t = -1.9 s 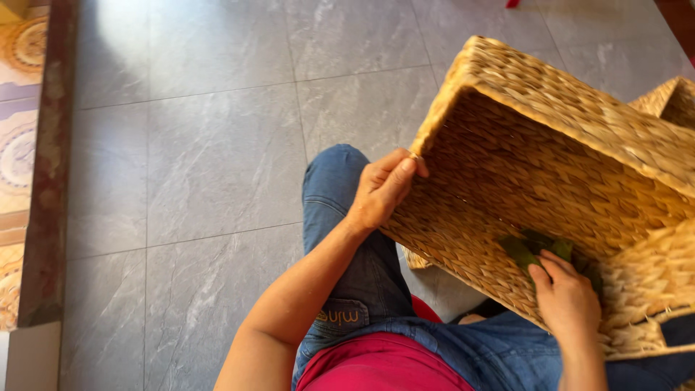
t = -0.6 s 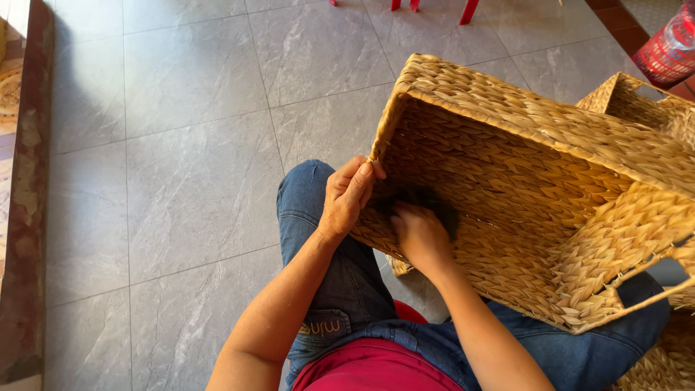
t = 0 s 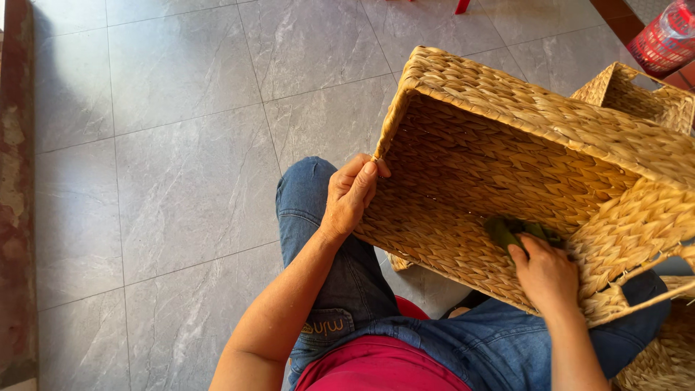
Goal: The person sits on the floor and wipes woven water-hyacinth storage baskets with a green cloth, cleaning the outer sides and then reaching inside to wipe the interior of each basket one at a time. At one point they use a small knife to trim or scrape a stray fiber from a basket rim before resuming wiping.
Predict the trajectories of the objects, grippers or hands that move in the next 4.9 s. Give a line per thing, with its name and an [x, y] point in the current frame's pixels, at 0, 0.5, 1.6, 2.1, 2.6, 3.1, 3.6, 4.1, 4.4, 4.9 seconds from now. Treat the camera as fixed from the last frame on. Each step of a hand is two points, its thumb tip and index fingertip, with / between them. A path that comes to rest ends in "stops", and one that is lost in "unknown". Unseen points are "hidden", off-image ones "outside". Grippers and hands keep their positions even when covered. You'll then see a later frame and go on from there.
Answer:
dark green cloth: [519, 234] [397, 204] [399, 199] [515, 231] [393, 208] [515, 235] [396, 200] [509, 230] [407, 204] [513, 232]
right hand: [509, 242]/[518, 232] [380, 228]/[378, 213] [402, 220]/[402, 206] [498, 240]/[508, 233] [384, 235]/[385, 217] [498, 245]/[507, 240] [397, 219]/[401, 205] [495, 240]/[504, 233] [398, 219]/[402, 210] [500, 241]/[509, 233]

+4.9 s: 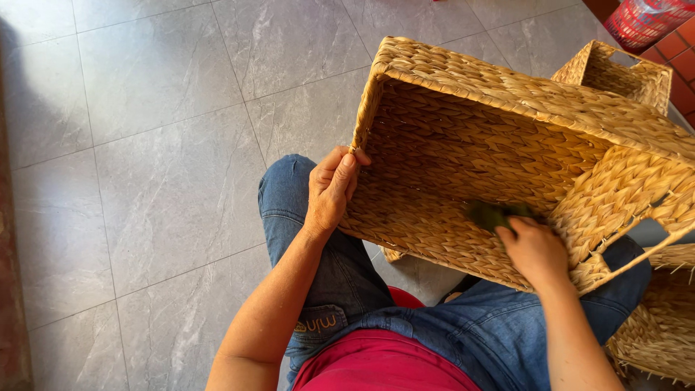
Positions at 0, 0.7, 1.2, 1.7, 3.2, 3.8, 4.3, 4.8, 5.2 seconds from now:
dark green cloth: [500, 215] [378, 200] [495, 222] [389, 197] [486, 211] [429, 201] [444, 205] [434, 220] [476, 216]
right hand: [487, 225]/[497, 216] [375, 226]/[375, 210] [483, 238]/[490, 230] [388, 225]/[385, 209] [467, 222]/[473, 215] [435, 223]/[440, 214] [425, 222]/[428, 212] [440, 247]/[443, 236] [459, 230]/[462, 224]

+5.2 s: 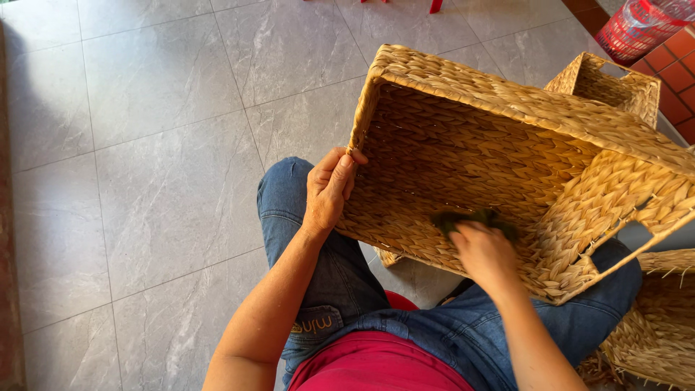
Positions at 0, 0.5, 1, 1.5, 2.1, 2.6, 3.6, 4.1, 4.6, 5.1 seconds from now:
large rectangular woven basket: [497, 174] [494, 175] [497, 174] [494, 173] [516, 142] [525, 153] [513, 151] [528, 143] [513, 144] [520, 140]
dark green cloth: [472, 222] [412, 202] [468, 215] [427, 213] [452, 248] [462, 228] [417, 232] [457, 226] [411, 228] [418, 224]
left hand: [348, 158]/[365, 161] [343, 162]/[360, 163] [346, 157]/[363, 159] [343, 159]/[360, 156] [426, 71]/[433, 78] [657, 63]/[666, 13] [386, 192]/[371, 140] [404, 180]/[394, 121] [386, 190]/[369, 131] [386, 207]/[376, 152]
right hand: [456, 235]/[459, 229] [411, 221]/[416, 210] [449, 227]/[454, 221] [430, 237]/[434, 226] [458, 253]/[460, 246] [463, 242]/[467, 228] [387, 245]/[391, 239] [458, 237]/[463, 223] [419, 244]/[422, 226] [401, 240]/[407, 230]

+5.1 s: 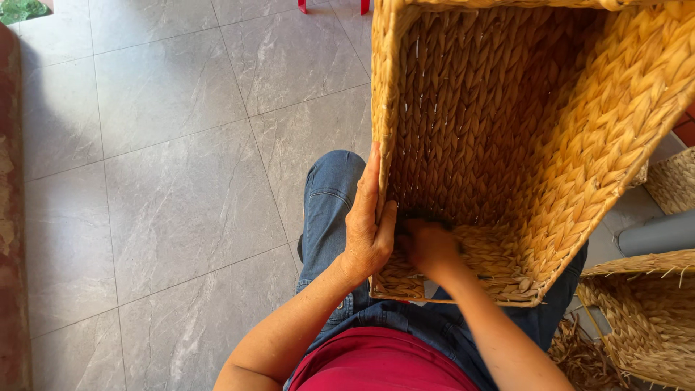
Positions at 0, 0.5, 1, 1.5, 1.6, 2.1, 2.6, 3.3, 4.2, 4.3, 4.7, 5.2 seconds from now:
large rectangular woven basket: [510, 136] [515, 136] [506, 138] [516, 136] [512, 137] [520, 135] [503, 135] [502, 134] [502, 130] [506, 128] [487, 182] [477, 201]
dark green cloth: [418, 225] [462, 226] [402, 227] [438, 229] [409, 231] [464, 226] [411, 227] [400, 237] [415, 247] [453, 242] [399, 239] [472, 235]
left hand: [386, 204]/[375, 150] [389, 208]/[378, 156] [381, 205]/[371, 153] [388, 205]/[378, 153] [385, 205]/[376, 152] [391, 203]/[381, 151] [383, 201]/[373, 150] [383, 202]/[372, 150] [384, 205]/[373, 155] [386, 205]/[377, 154] [374, 210]/[357, 168] [372, 214]/[346, 178]
right hand: [402, 241]/[407, 231] [473, 240]/[476, 223] [403, 250]/[402, 229] [432, 249]/[434, 231] [402, 255]/[401, 239] [473, 243]/[478, 226] [421, 245]/[418, 223] [400, 265]/[395, 243] [437, 273]/[428, 248] [471, 265]/[465, 239] [384, 273]/[387, 259] [481, 252]/[479, 241]

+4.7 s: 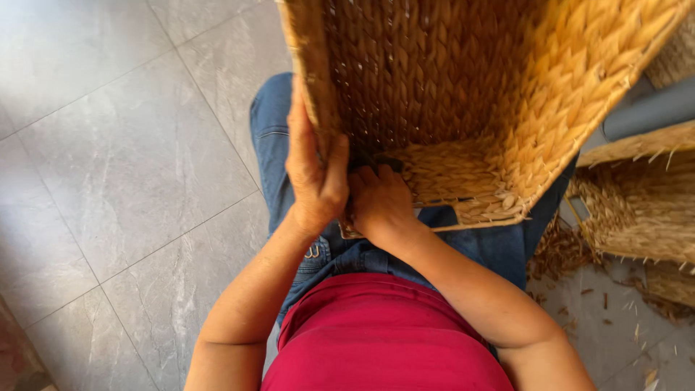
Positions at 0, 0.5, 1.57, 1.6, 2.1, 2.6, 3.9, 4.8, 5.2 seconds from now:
large rectangular woven basket: [462, 81] [452, 107] [469, 40] [470, 35] [459, 25] [462, 33] [475, 103] [456, 111] [451, 113]
dark green cloth: [372, 163] [450, 145] [374, 164] [376, 159] [450, 136] [389, 163] [425, 146] [351, 161] [485, 147]
left hand: [336, 137]/[302, 89] [335, 143]/[292, 104] [347, 125]/[316, 63] [348, 124]/[315, 62] [356, 120]/[327, 56] [350, 118]/[320, 53] [469, 47]/[547, 15] [301, 149]/[271, 68] [298, 165]/[267, 88]
right hand: [362, 201]/[363, 186] [461, 162]/[458, 150] [376, 190]/[373, 171] [373, 189]/[371, 171] [456, 161]/[462, 144] [402, 177]/[391, 158] [419, 168]/[426, 153] [363, 188]/[361, 179] [483, 171]/[486, 158]

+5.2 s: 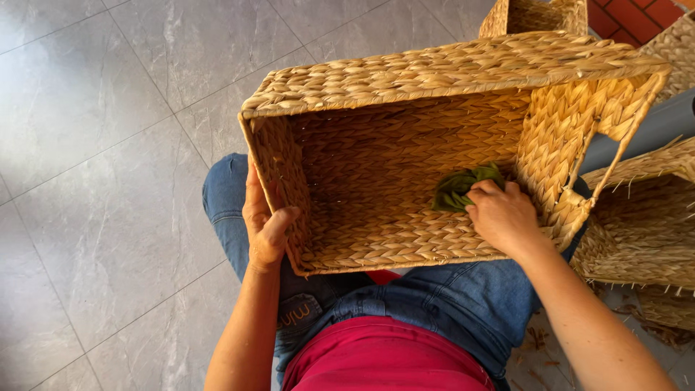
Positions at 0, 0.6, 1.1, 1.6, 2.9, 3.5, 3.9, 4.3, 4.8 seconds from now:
dark green cloth: [465, 187] [361, 207] [452, 184] [373, 214] [459, 190] [422, 190] [394, 197] [408, 198] [361, 211]
left hand: [293, 216]/[262, 149] [295, 208]/[264, 138] [300, 204]/[269, 133] [296, 208]/[267, 139] [292, 208]/[260, 139] [283, 214]/[250, 147] [282, 211]/[249, 144] [283, 216]/[247, 148] [281, 215]/[244, 147]
right hand: [466, 209]/[467, 197] [373, 230]/[373, 222] [442, 207]/[444, 197] [383, 241]/[379, 231] [448, 214]/[447, 209] [422, 214]/[420, 207] [378, 227]/[380, 226] [420, 220]/[419, 215] [349, 240]/[354, 240]

